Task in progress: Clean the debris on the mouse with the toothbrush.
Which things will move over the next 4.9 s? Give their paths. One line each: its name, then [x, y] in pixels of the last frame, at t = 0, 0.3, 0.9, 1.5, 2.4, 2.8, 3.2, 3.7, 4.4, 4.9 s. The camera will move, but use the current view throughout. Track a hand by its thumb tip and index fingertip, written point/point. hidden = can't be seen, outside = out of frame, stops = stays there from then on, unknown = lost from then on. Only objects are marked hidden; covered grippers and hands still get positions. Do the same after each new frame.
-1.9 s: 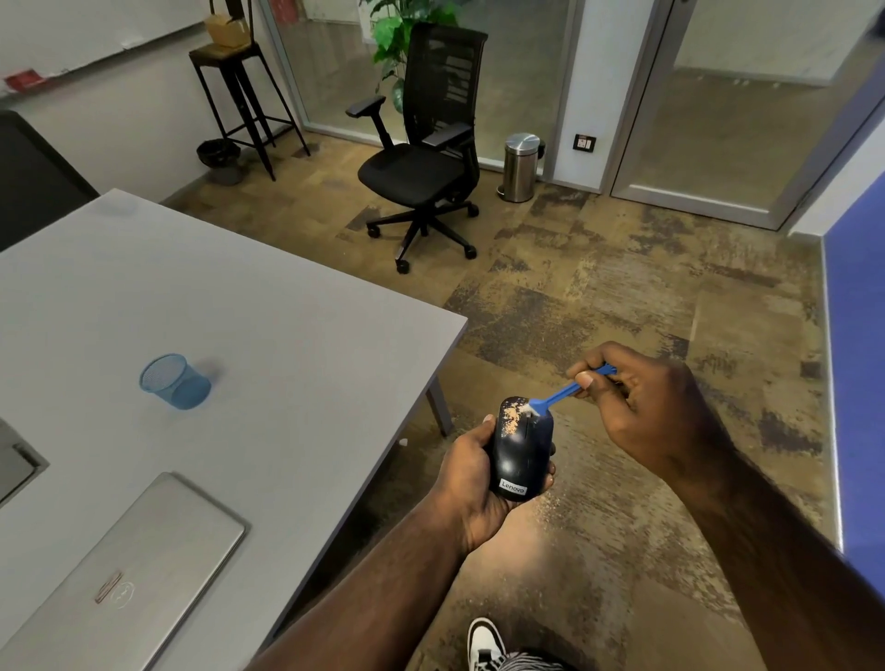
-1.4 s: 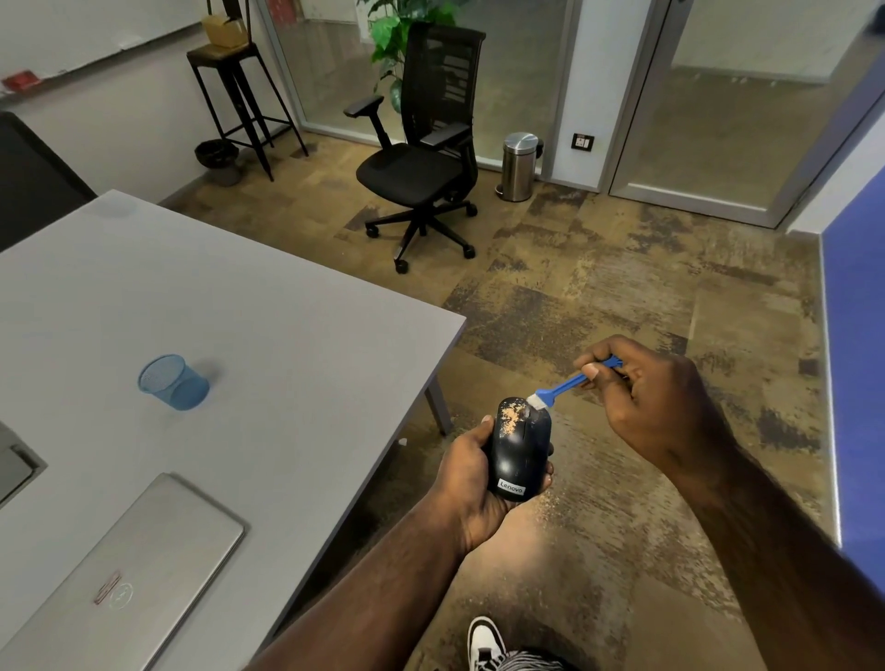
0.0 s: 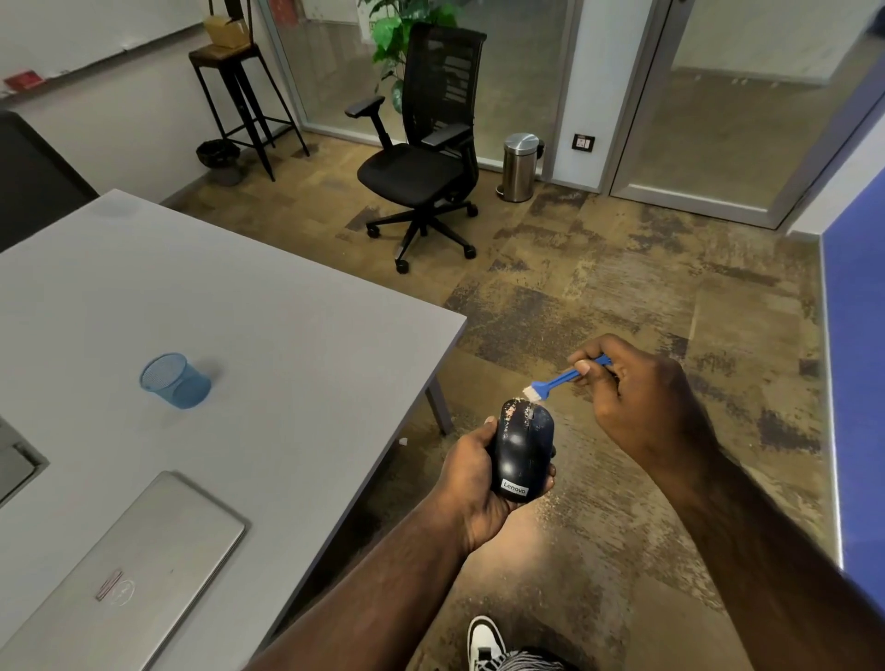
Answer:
black computer mouse: [523, 450] [519, 448] [519, 447] [517, 448] [510, 438] [507, 435] [507, 434] [500, 437] [507, 440] [519, 446]
blue toothbrush with white bristles: [566, 378] [562, 388] [566, 389] [576, 396] [572, 415] [566, 423] [567, 420] [579, 390] [546, 425] [546, 387]
left hand: [493, 420]/[542, 438] [491, 419]/[540, 435] [491, 418]/[541, 433] [489, 419]/[541, 435] [489, 409]/[533, 419] [486, 409]/[531, 417] [487, 407]/[528, 413] [490, 417]/[538, 421] [480, 413]/[529, 423] [489, 413]/[532, 426]
right hand: [585, 362]/[572, 361] [578, 369]/[567, 370] [582, 370]/[570, 368] [595, 374]/[584, 374] [589, 385]/[579, 387] [578, 393]/[569, 396] [582, 389]/[574, 391] [601, 371]/[592, 367] [565, 404]/[551, 401] [564, 373]/[552, 372]

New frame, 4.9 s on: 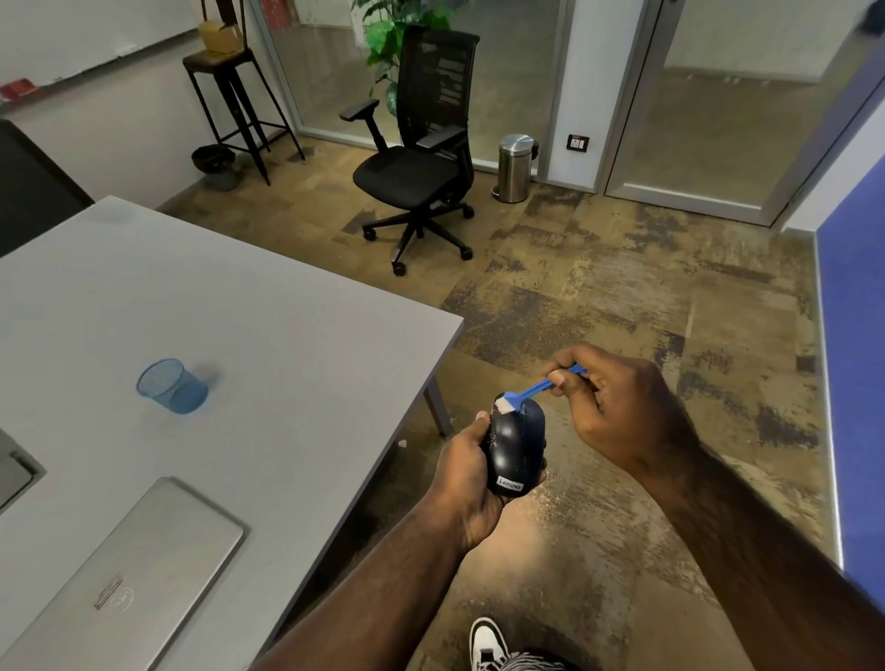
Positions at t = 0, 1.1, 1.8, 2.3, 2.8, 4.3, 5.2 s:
blue toothbrush with white bristles: [541, 386] [539, 407] [544, 413] [556, 413] [545, 411] [524, 394] [546, 374]
right hand: [558, 372]/[547, 371] [562, 395]/[544, 387] [568, 405]/[549, 399] [577, 396]/[564, 393] [564, 394]/[552, 391] [546, 388]/[528, 380] [563, 364]/[548, 358]

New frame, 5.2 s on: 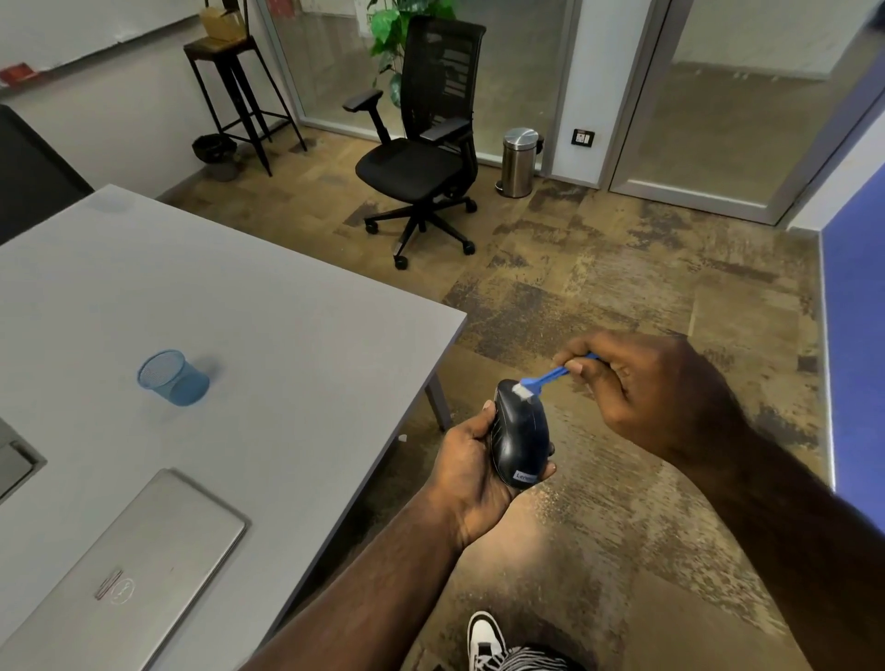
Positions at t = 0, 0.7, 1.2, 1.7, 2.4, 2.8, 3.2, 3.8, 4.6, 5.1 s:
blue toothbrush with white bristles: [556, 374] [562, 383] [552, 374] [544, 411] [570, 375] [564, 385] [561, 389] [561, 373] [565, 383] [574, 360]
right hand: [574, 363]/[558, 357] [584, 372]/[569, 366] [577, 359]/[560, 355] [567, 387]/[551, 383] [594, 357]/[577, 353] [586, 364]/[571, 361] [586, 365]/[567, 362] [586, 353]/[569, 349] [586, 358]/[568, 355] [601, 345]/[583, 337]

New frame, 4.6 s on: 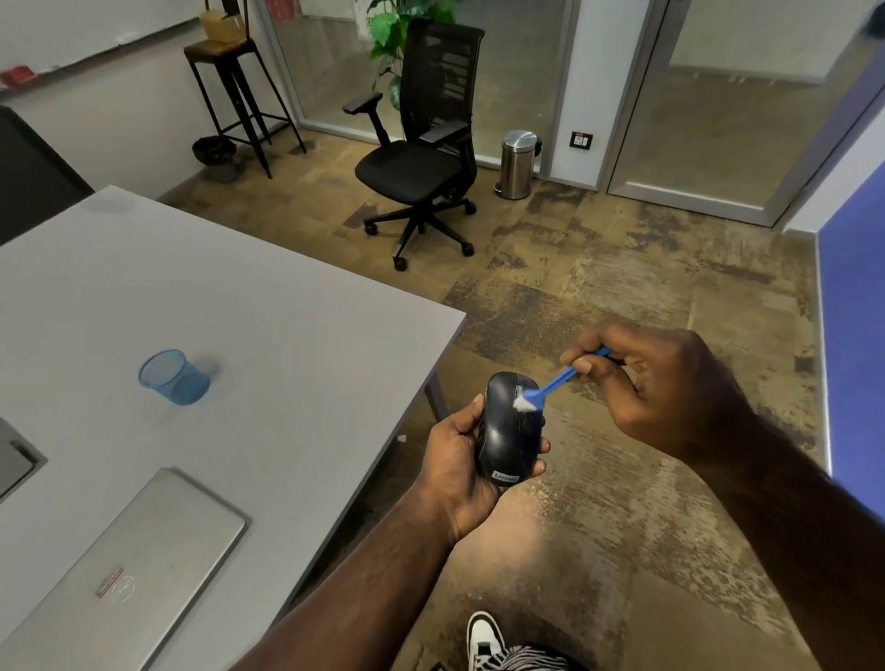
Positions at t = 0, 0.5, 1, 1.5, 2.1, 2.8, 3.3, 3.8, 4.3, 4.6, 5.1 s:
black computer mouse: [510, 429] [509, 429] [507, 432] [500, 423] [493, 419] [489, 412] [484, 413] [496, 414] [489, 408] stops
blue toothbrush with white bristles: [563, 378] [572, 356] [561, 383] [548, 387] [546, 401] [556, 392] [543, 428] [519, 408] [518, 408] [529, 414] [522, 415]
left hand: [489, 397]/[539, 406] [488, 401]/[538, 405] [484, 403]/[535, 407] [475, 396]/[528, 400] [473, 393]/[523, 397] [474, 389]/[522, 393] [469, 393]/[516, 392] [465, 391]/[516, 393] [462, 385]/[507, 384] stops
right hand: [584, 353]/[566, 350] [598, 340]/[581, 333] [582, 363]/[565, 358] [580, 374]/[565, 369] [577, 383]/[559, 380] [590, 375]/[574, 370] [575, 401]/[561, 402] [557, 405]/[534, 391] [556, 406]/[536, 395] [567, 404]/[548, 398] [566, 416]/[545, 412]

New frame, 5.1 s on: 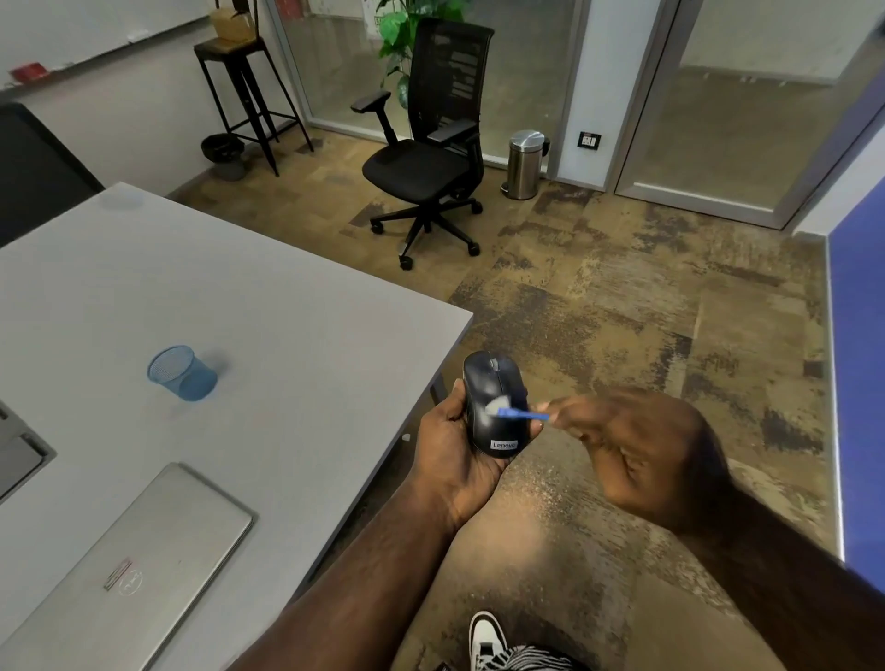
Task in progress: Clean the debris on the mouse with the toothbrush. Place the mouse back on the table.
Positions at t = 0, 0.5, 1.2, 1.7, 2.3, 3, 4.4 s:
black computer mouse: [495, 404] [505, 411] [503, 412] [500, 415] [493, 412] [502, 421] [239, 447]
blue toothbrush with white bristles: [535, 415] [548, 361] [555, 356] [560, 378] [545, 430] [527, 375] [348, 419]
left hand: [467, 381]/[515, 378] [478, 384]/[528, 394] [477, 386]/[528, 393] [475, 389]/[528, 395] [471, 388]/[519, 392] [477, 392]/[530, 396] [224, 430]/[260, 431]
right hand: [579, 417]/[559, 413] [586, 368]/[565, 353] [592, 347]/[573, 340] [597, 365]/[579, 361] [576, 411]/[560, 411] [564, 364]/[546, 359] [462, 406]/[446, 411]

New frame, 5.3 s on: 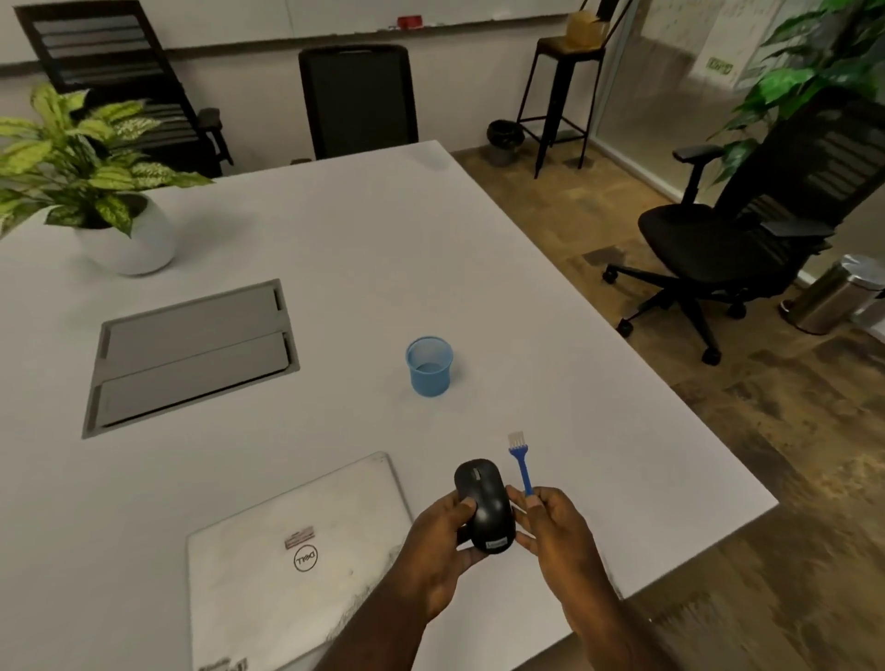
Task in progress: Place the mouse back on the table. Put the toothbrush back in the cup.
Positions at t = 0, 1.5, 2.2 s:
black computer mouse: [484, 505] [480, 483] [480, 483]
blue toothbrush with white bristles: [524, 472] [498, 435] [439, 355]
left hand: [470, 507]/[483, 496] [439, 496]/[441, 474] [334, 527]/[320, 521]
right hand: [526, 496]/[513, 498] [512, 448]/[507, 448] [456, 349]/[453, 349]

